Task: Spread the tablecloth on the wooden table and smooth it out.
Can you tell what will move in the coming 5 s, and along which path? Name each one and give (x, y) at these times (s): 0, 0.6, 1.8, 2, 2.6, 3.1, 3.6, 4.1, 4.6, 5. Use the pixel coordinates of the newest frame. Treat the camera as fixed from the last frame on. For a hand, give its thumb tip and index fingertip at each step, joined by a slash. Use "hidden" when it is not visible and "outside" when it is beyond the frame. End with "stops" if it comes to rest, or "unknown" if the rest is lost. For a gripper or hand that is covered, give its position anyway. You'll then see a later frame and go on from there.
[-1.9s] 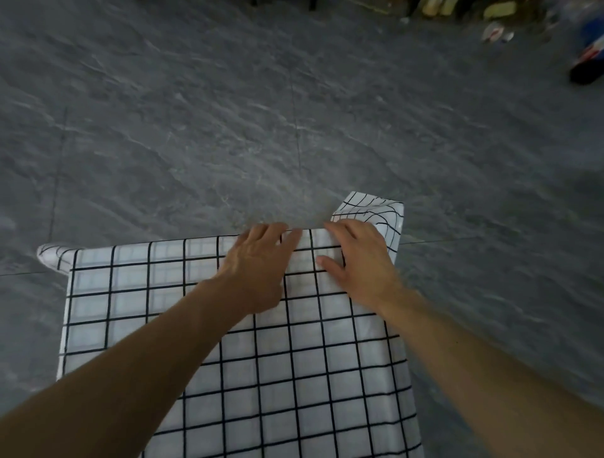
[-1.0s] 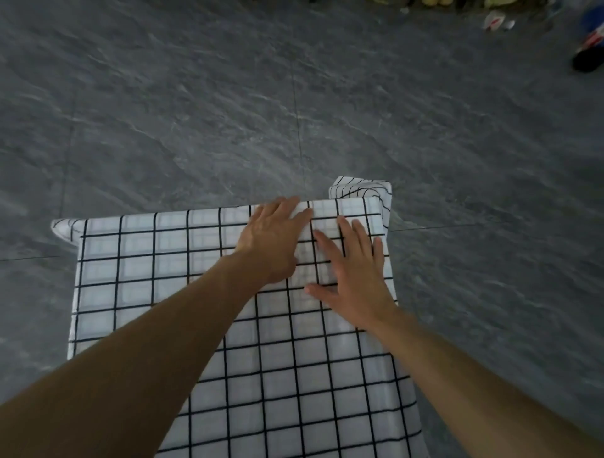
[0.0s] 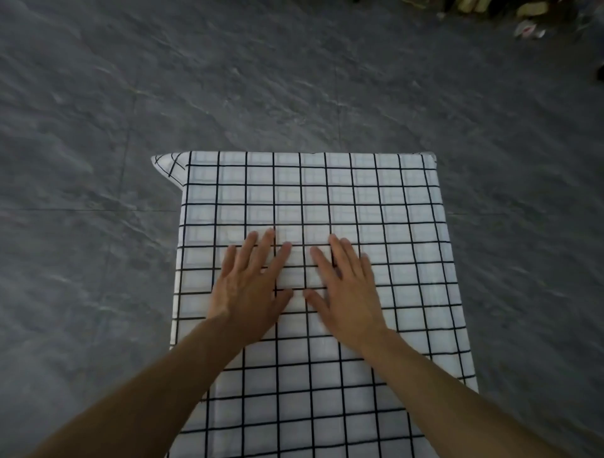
left hand: (292, 287)/(285, 238) (287, 346)/(269, 295) outside/(292, 437) outside/(259, 445) outside outside outside unknown
right hand: (307, 287)/(317, 247) (324, 349)/(337, 304) outside/(377, 424) outside/(395, 427) outside/(426, 442) outside outside unknown

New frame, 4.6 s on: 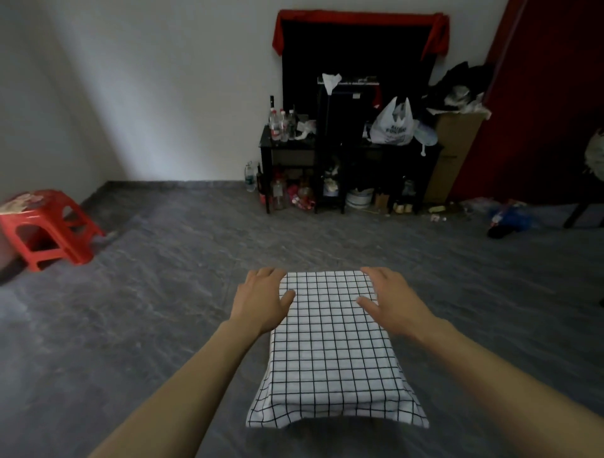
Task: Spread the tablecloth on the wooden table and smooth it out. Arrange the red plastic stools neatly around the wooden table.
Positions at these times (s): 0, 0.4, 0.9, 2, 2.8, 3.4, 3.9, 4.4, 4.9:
left hand: (291, 289)/(285, 273) (298, 281)/(292, 257) (282, 282)/(272, 261) (18, 326)/(7, 304) outside outside outside outside outside
right hand: (356, 296)/(363, 265) (363, 287)/(369, 253) (353, 277)/(351, 248) (115, 292)/(120, 257) (36, 218)/(52, 202) (40, 175)/(47, 162) (32, 157)/(38, 149) (6, 143)/(11, 138) outside

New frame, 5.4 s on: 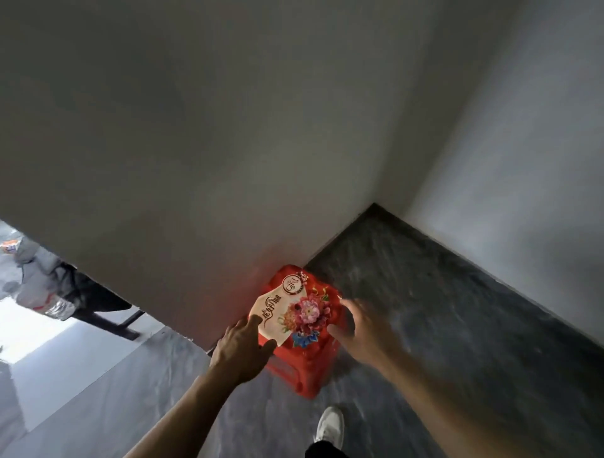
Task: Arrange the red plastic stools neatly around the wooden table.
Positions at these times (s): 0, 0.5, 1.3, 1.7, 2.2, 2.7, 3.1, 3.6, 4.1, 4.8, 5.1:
red plastic stool with floral seat: (297, 319) (297, 319) (298, 325) (306, 322) (361, 311) (490, 344) outside outside hidden hidden hidden
left hand: (276, 341)/(263, 323) (279, 300)/(273, 288) (288, 308)/(279, 278) (299, 309)/(289, 274) (357, 296)/(348, 250) (520, 346)/(516, 269) outside outside unknown
right hand: (326, 323)/(341, 300) (314, 302)/(327, 290) (301, 317)/(330, 301) (313, 310)/(342, 300) (374, 300)/(417, 295) (552, 365)/outside outside unknown

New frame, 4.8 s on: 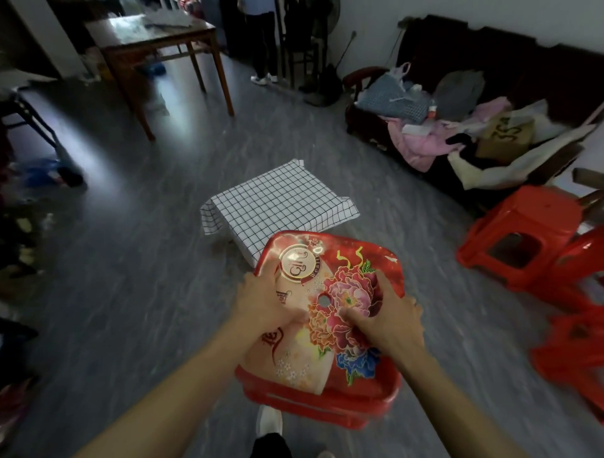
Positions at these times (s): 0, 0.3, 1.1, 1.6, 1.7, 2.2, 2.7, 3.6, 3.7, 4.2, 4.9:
red plastic stool with floral seat: (323, 314) (342, 280) (347, 275) (344, 282) (343, 283) (340, 281) (338, 269) stops
left hand: (314, 319)/(281, 260) (328, 256)/(302, 220) (337, 235)/(322, 212) (334, 248)/(322, 226) (334, 249)/(321, 228) (329, 250)/(322, 229) (333, 224)/(325, 225) (319, 143)/(307, 137) (321, 144)/(310, 139) (378, 151)/(372, 144) (573, 197)/(556, 182)
right hand: (338, 306)/(380, 268) (343, 247)/(378, 226) (351, 234)/(375, 220) (346, 248)/(369, 235) (345, 249)/(367, 237) (342, 249)/(365, 240) (340, 231)/(360, 224) (331, 154)/(353, 139) (331, 152)/(355, 139) (394, 170)/(421, 157) (597, 210)/outside

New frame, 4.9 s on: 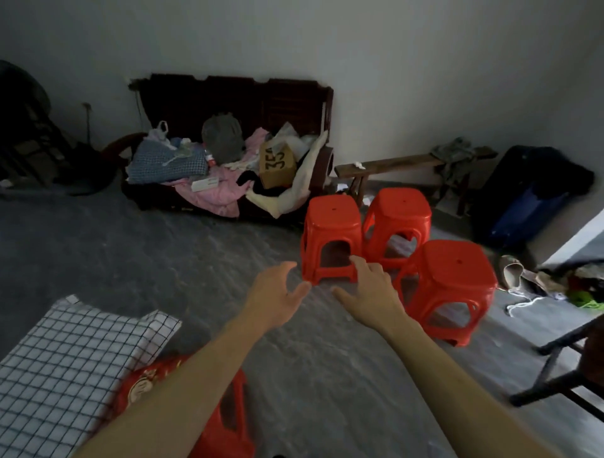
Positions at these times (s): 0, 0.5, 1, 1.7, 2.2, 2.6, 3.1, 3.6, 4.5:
plain red plastic stool: (332, 234) (332, 234) (332, 234) (332, 234) (332, 234) (332, 234) (335, 238) (335, 237) (285, 212)
left hand: (309, 283)/(293, 263) (340, 210)/(329, 201) (325, 185)/(314, 182) (320, 161)/(312, 162) (317, 177)/(310, 178) (326, 201)/(319, 198) (329, 214)/(318, 196) (327, 215)/(315, 199) (278, 184)/(256, 169)
right hand: (332, 288)/(352, 255) (358, 208)/(376, 192) (346, 181)/(359, 173) (341, 166)/(347, 159) (336, 170)/(344, 173) (342, 203)/(349, 196) (342, 215)/(343, 197) (337, 212)/(342, 195) (286, 177)/(286, 157)

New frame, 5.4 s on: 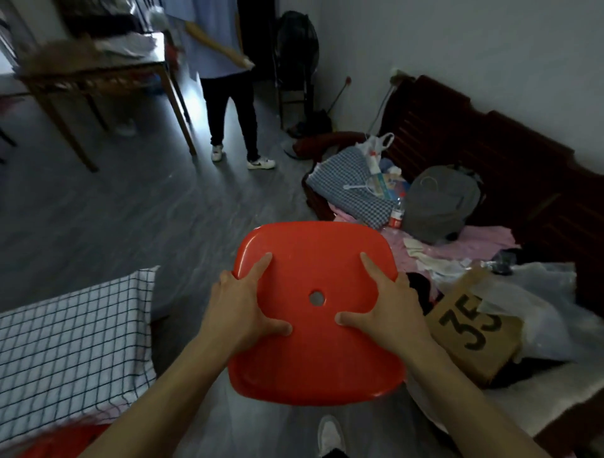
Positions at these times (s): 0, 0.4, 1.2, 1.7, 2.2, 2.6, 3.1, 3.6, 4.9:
plain red plastic stool: (317, 302) (293, 254) (190, 213) (163, 171) (104, 150) (69, 169) (64, 208) (74, 242) (10, 176)
left hand: (297, 333)/(269, 248) (282, 271)/(245, 209) (172, 223)/(131, 185) (149, 173)/(113, 148) (95, 152)/(53, 137) (60, 170)/(16, 163) (58, 211)/(20, 211) (70, 246)/(36, 248) outside
right hand: (331, 317)/(365, 247) (307, 256)/(324, 198) (191, 207)/(200, 163) (165, 162)/(169, 129) (107, 139)/(101, 111) (69, 156)/(60, 135) (66, 197)/(53, 181) (76, 232)/(65, 219) outside

